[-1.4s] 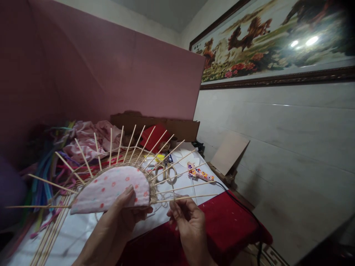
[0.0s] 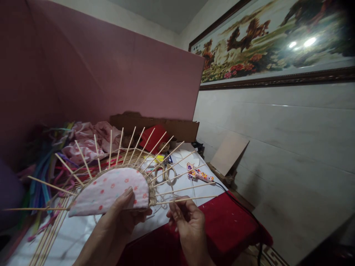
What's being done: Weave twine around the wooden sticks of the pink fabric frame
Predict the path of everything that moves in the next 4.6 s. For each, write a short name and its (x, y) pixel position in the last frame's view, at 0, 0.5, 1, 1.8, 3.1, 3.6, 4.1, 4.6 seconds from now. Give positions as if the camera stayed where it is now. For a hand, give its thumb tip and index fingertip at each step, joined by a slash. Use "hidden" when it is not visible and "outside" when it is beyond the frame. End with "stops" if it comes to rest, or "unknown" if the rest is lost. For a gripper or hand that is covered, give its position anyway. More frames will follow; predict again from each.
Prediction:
pink dotted fabric frame with wooden sticks: (112, 190) (111, 190) (112, 190) (111, 190) (110, 176) (119, 144) (117, 157) (115, 162)
jute twine strand: (164, 204) (164, 204) (163, 204) (163, 204) (164, 197) (158, 165) (156, 169) (155, 173)
left hand: (136, 190)/(141, 196) (136, 191)/(142, 195) (137, 190)/(144, 195) (138, 190)/(147, 195) (138, 177)/(142, 181) (139, 148)/(141, 149) (135, 158)/(137, 157) (135, 162)/(136, 162)
right hand: (171, 202)/(171, 209) (171, 201)/(171, 207) (171, 202)/(171, 206) (171, 202)/(171, 205) (172, 183)/(173, 189) (165, 150)/(166, 156) (159, 157)/(161, 163) (161, 162)/(161, 166)

